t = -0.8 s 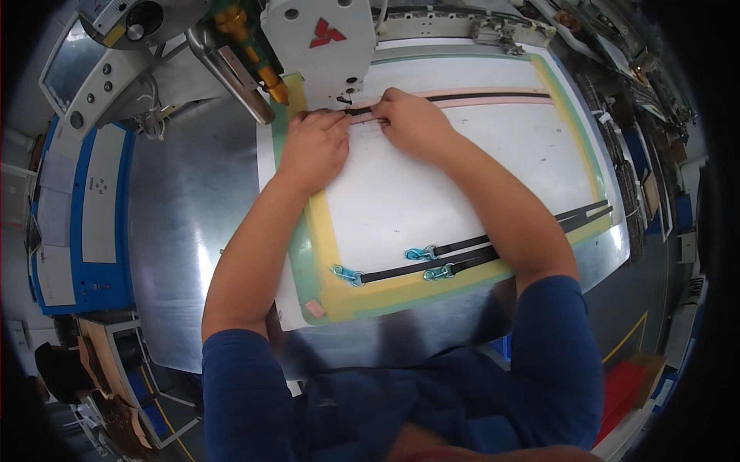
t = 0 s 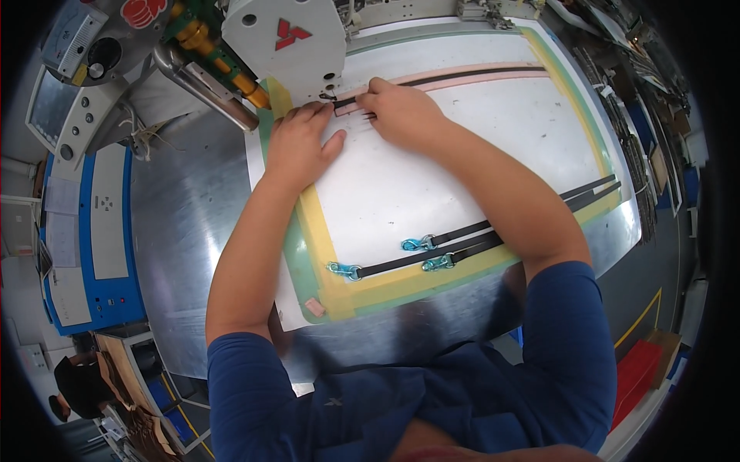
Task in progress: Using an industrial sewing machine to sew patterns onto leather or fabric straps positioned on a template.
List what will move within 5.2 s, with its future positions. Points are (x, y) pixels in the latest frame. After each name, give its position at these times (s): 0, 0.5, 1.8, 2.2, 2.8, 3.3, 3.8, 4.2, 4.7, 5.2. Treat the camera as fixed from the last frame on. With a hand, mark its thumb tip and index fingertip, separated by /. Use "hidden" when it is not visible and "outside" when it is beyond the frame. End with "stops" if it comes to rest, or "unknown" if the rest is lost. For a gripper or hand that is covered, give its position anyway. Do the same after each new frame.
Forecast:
black strap with blue clasp: (407, 84) (407, 84) (405, 84) (408, 84) (405, 86) (407, 84) (402, 86) (390, 88) (365, 96) (340, 103)
right hand: (377, 118)/(366, 106) (375, 114)/(369, 111) (373, 117)/(365, 110) (387, 111)/(370, 105) (421, 103)/(404, 90) (429, 102)/(410, 86) (456, 97)/(434, 81) (437, 102)/(417, 85) (458, 97)/(434, 82) (477, 92)/(452, 79)

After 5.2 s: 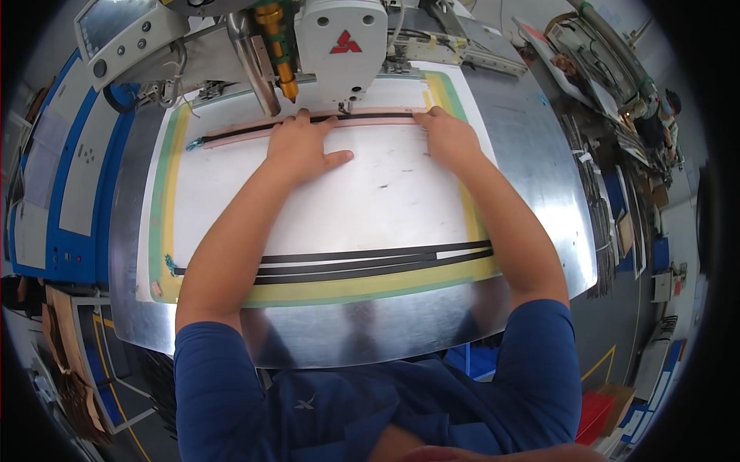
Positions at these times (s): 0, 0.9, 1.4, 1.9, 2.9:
black strap with blue clasp: (310, 120) (265, 126) (247, 130) (236, 132) (271, 125)
left hand: (345, 153)/(326, 124) (353, 157)/(329, 123) (349, 157)/(327, 120) (341, 163)/(320, 120) (219, 159)/(208, 137)
right hand: (438, 133)/(419, 118) (390, 136)/(377, 124) (371, 144)/(363, 128) (357, 141)/(346, 123) (392, 131)/(382, 116)

